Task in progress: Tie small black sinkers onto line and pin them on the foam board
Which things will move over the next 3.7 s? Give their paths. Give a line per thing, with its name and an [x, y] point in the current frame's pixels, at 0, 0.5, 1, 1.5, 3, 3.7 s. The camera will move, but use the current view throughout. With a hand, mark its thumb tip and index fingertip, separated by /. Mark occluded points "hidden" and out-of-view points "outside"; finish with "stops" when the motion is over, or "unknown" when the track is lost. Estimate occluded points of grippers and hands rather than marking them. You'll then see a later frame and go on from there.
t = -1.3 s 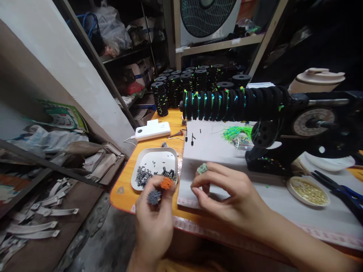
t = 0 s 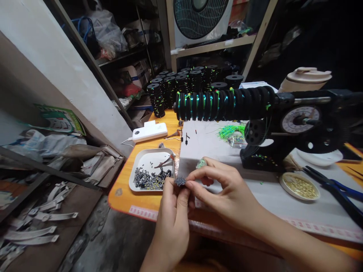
bundle of gray beads on wires: [180, 182] [181, 186] [164, 193] [170, 190] [158, 198] [164, 202]
left hand: [185, 184]/[187, 189] [184, 189]/[185, 189] [167, 190]/[170, 203] [172, 189]/[175, 201] [166, 195]/[172, 206] [168, 198]/[173, 208]
right hand: [190, 181]/[188, 187] [191, 185]/[187, 189] [188, 188]/[183, 193] [189, 188]/[182, 191] [190, 191]/[184, 195] [188, 193]/[180, 197]

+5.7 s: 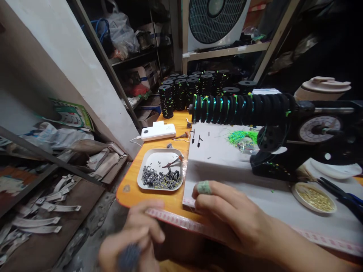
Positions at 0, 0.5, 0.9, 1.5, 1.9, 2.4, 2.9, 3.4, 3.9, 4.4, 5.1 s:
bundle of gray beads on wires: [129, 257] [160, 166] [156, 167] [167, 189] [166, 189] [163, 186] [157, 195] [158, 198] [163, 231] [141, 234] [183, 192]
small black sinker: hidden hidden hidden [185, 196] [187, 199] [190, 198] [194, 199] [201, 176] [207, 155] [210, 149] [210, 149]
left hand: [146, 221]/[140, 227] [159, 171]/[162, 176] [160, 172]/[163, 173] [185, 193]/[181, 191] [187, 197]/[184, 195] [189, 199]/[182, 195] [189, 196]/[187, 201] [182, 191]/[182, 200] [187, 215]/[197, 227] [170, 207]/[167, 203] [191, 196]/[181, 183]
right hand: [210, 202]/[199, 207] [204, 201]/[197, 208] [205, 189]/[204, 196] [211, 204]/[207, 208] [208, 206]/[203, 207] [203, 207]/[190, 194] [204, 204]/[196, 201] [210, 201]/[197, 194] [217, 154]/[206, 152] [197, 223]/[185, 229] [199, 191]/[192, 193]

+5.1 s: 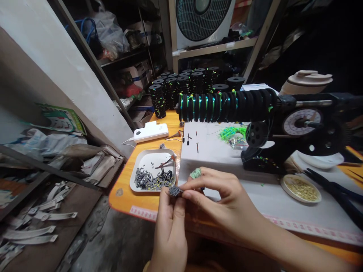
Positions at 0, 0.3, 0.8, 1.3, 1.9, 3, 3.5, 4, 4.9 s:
bundle of gray beads on wires: [174, 192] [162, 193] [157, 195] [160, 196] [146, 202] [146, 192] [180, 124] [167, 187] [163, 171]
left hand: [181, 196]/[173, 183] [173, 194]/[175, 194] [167, 195]/[173, 206] [168, 196]/[173, 201] [172, 196]/[171, 194] [167, 198]/[168, 196] [201, 124]/[201, 126] [183, 188]/[183, 200] [166, 162]/[168, 156]
right hand: [187, 191]/[181, 193] [187, 192]/[178, 197] [191, 188]/[185, 195] [189, 201]/[180, 203] [194, 189]/[193, 196] [203, 140]/[202, 131] [205, 168]/[212, 192] [245, 249]/[230, 235] [192, 194]/[188, 199]

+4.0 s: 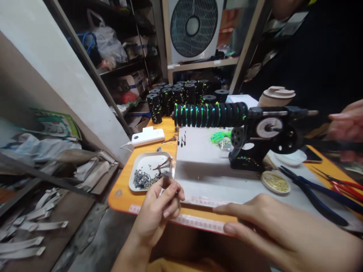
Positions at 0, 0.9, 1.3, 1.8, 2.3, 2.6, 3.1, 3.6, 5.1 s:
bundle of gray beads on wires: [165, 182] [161, 170] [160, 166] [172, 189] [152, 195] [151, 199] [152, 194] [159, 198] [168, 180]
bundle of orange beads on wires: [168, 159] [165, 163] [168, 163] [177, 181] [159, 189] [158, 191] [159, 189] [164, 190] [170, 160]
left hand: [179, 182]/[179, 193] [163, 163]/[165, 158] [170, 167]/[171, 169] [181, 184]/[180, 184] [167, 189]/[169, 192] [167, 191]/[167, 196] [168, 191]/[170, 197] [167, 191]/[165, 192] [176, 181]/[176, 187]
right hand: [227, 226]/[218, 219] [186, 187]/[183, 192] [185, 178]/[180, 180] [185, 181]/[182, 185] [187, 181]/[182, 184] [189, 182]/[180, 186] [190, 181]/[181, 186] [186, 189]/[183, 193] [188, 182]/[184, 185]

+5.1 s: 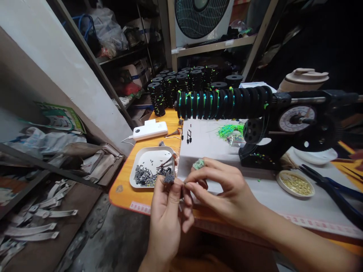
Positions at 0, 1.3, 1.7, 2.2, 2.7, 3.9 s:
bundle of gray beads on wires: [169, 179] [157, 194] [165, 194] [129, 210] [158, 172] [164, 179]
left hand: [178, 181]/[178, 186] [163, 191]/[165, 202] [167, 192]/[172, 203] [142, 199]/[148, 208] [160, 175]/[160, 178] [184, 184]/[182, 192]
right hand: [192, 183]/[187, 186] [191, 188]/[182, 190] [190, 188]/[182, 192] [191, 191]/[186, 196] [193, 186]/[188, 188] [196, 193]/[204, 200]

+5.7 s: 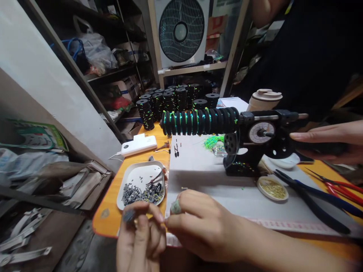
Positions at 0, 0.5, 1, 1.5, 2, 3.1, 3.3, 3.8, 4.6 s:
bundle of gray beads on wires: [129, 216] [170, 199] [169, 200] [169, 207] [145, 208] [162, 256] [162, 244] [97, 241] [150, 180]
bundle of orange beads on wires: [164, 171] [164, 171] [164, 171] [164, 171] [164, 171] [164, 171] [164, 171] [164, 171] [164, 181]
left hand: [145, 209]/[149, 209] [174, 202]/[176, 198] [176, 203]/[177, 206] [170, 209]/[174, 216] [154, 207]/[158, 218] [159, 236]/[154, 242] [164, 233]/[158, 236] [124, 224]/[128, 233] [164, 180]/[164, 183]
right hand: [175, 228]/[171, 230] [177, 200]/[173, 201] [181, 200]/[177, 208] [178, 203]/[173, 208] [179, 205]/[171, 208] [178, 213]/[172, 220] [174, 215]/[170, 219] [185, 208]/[178, 214] [181, 193]/[178, 196]

